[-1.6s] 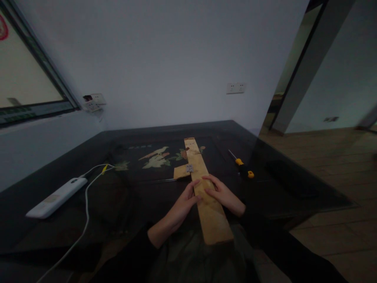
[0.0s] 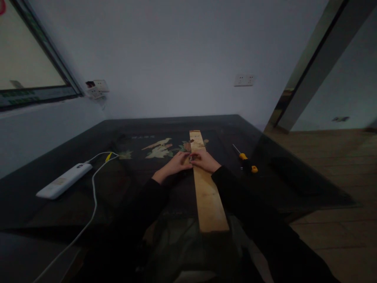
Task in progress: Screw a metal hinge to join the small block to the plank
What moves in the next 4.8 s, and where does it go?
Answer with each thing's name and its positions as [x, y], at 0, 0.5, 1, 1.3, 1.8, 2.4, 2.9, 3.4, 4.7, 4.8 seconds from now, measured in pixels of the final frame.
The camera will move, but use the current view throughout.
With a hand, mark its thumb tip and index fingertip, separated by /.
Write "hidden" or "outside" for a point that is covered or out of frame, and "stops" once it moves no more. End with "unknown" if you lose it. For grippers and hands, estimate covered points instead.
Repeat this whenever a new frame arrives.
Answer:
small wooden block: [186, 162] [185, 162] [186, 162] [186, 161] [186, 160] [186, 159] [193, 162] stops
metal hinge: [191, 159] [191, 160] [191, 159] [192, 159] [193, 158] [193, 157] [200, 159] stops
left hand: [192, 166]/[191, 155] [191, 166]/[191, 157] [191, 165]/[191, 158] [191, 163]/[191, 157] [191, 163]/[191, 155] [191, 162]/[190, 153] [199, 168]/[199, 156] [199, 170]/[199, 155] [198, 169]/[197, 153] [199, 168]/[197, 153]
right hand: [191, 162]/[189, 158] [193, 163]/[188, 158] [194, 163]/[189, 158] [194, 162]/[191, 157] [194, 162]/[192, 157] [194, 160]/[192, 155] [202, 164]/[201, 156] [198, 159]/[199, 154] [196, 157]/[197, 154] [196, 156]/[197, 153]

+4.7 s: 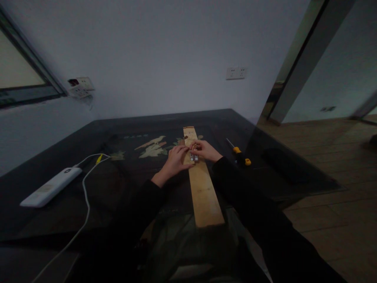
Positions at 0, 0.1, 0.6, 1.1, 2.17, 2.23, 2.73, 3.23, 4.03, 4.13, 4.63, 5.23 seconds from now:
small wooden block: [187, 159] [186, 159] [186, 159] [186, 160] [173, 153] [165, 152] [130, 156] [128, 156] stops
left hand: [192, 165]/[191, 150] [193, 165]/[191, 149] [193, 165]/[190, 151] [192, 165]/[189, 151] [178, 156]/[175, 148] [170, 153]/[167, 146] [135, 153]/[126, 152] unknown
right hand: [189, 153]/[191, 150] [189, 153]/[190, 150] [189, 152]/[189, 150] [188, 154]/[187, 152] [190, 150]/[190, 147] [190, 150]/[190, 147] [189, 151]/[190, 149] [190, 150]/[191, 148] [196, 155]/[195, 152] [196, 157]/[195, 154] [198, 162]/[194, 158] [201, 165]/[195, 158]

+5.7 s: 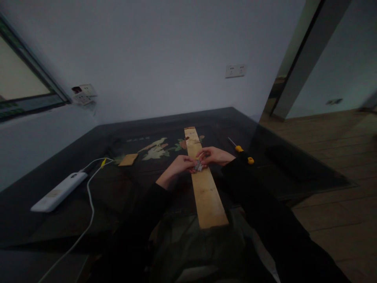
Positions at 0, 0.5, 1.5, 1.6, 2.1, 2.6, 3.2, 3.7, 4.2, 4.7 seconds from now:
right hand: [202, 166]/[197, 158] [202, 166]/[197, 159] [201, 169]/[197, 163] [201, 168]/[198, 163] [199, 168]/[199, 163] [198, 167]/[198, 162] [198, 165]/[199, 162] [197, 162]/[197, 159] [198, 158]/[197, 158] [195, 165]/[194, 163]

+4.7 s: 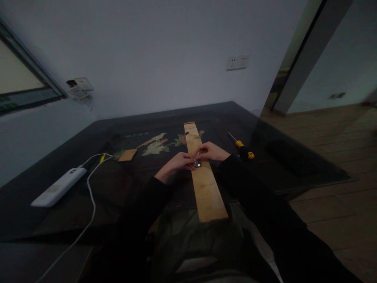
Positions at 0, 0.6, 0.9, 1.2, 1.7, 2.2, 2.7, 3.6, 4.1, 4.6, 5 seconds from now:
right hand: [195, 159]/[194, 158] [194, 155]/[194, 155] [196, 147]/[196, 150] [194, 154]/[198, 154] [197, 166]/[197, 161] [195, 162]/[196, 160] [196, 163]/[197, 161] [197, 164]/[197, 161] [194, 156]/[196, 155] [194, 157]/[194, 160] [200, 157]/[207, 159]

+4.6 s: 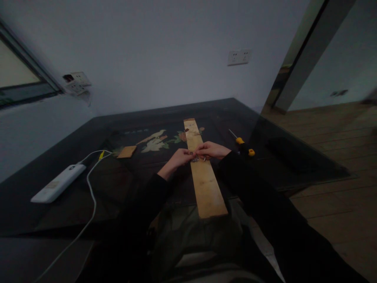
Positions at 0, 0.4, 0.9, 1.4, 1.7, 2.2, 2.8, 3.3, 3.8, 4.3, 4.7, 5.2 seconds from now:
metal hinge: [195, 157] [194, 156] [194, 156] [194, 156] [193, 157] [193, 157] [179, 146] [120, 160] hidden hidden hidden hidden
bunch of small screws: hidden hidden hidden hidden hidden hidden [207, 153] hidden hidden hidden hidden [136, 170]
left hand: [198, 155]/[193, 160] [196, 156]/[192, 159] [196, 156]/[191, 160] [195, 156]/[192, 159] [195, 155]/[192, 160] [195, 155]/[192, 159] [180, 146]/[178, 150] [123, 159]/[122, 161] [125, 162]/[124, 157] [131, 159]/[134, 151] [134, 161]/[138, 152] [134, 159]/[138, 152]
right hand: [194, 154]/[194, 157] [200, 154]/[207, 156] [202, 163]/[213, 165] [200, 151]/[202, 154] [193, 164]/[197, 160] [195, 159]/[195, 157] [202, 146]/[201, 148] [196, 149]/[195, 147] [151, 155]/[148, 158] [131, 169]/[129, 171] [132, 171]/[128, 172] [138, 170]/[133, 167]

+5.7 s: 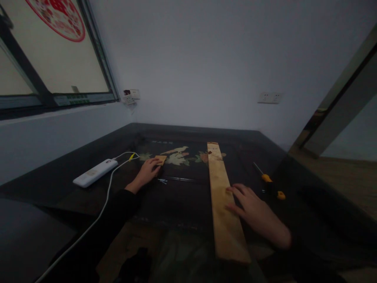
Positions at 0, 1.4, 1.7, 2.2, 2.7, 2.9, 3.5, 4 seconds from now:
long wooden plank: [221, 189] [186, 170] [182, 165] [186, 164] stops
yellow and black screwdriver: [269, 182] [269, 182] [269, 182] [269, 182] [268, 181] [264, 178] [185, 151] [152, 155]
left hand: [159, 166]/[162, 163] [169, 180]/[173, 178] [169, 178]/[171, 177] [180, 184]/[184, 176] [195, 201]/[203, 189] [197, 203]/[205, 189] [190, 150]/[191, 152] [155, 160]/[150, 160]
right hand: [227, 202]/[225, 190] [176, 195]/[180, 179] [171, 189]/[175, 176] [212, 180]/[213, 166] [267, 185]/[264, 174] [263, 181]/[259, 170] [193, 173]/[195, 154] [188, 196]/[187, 177]

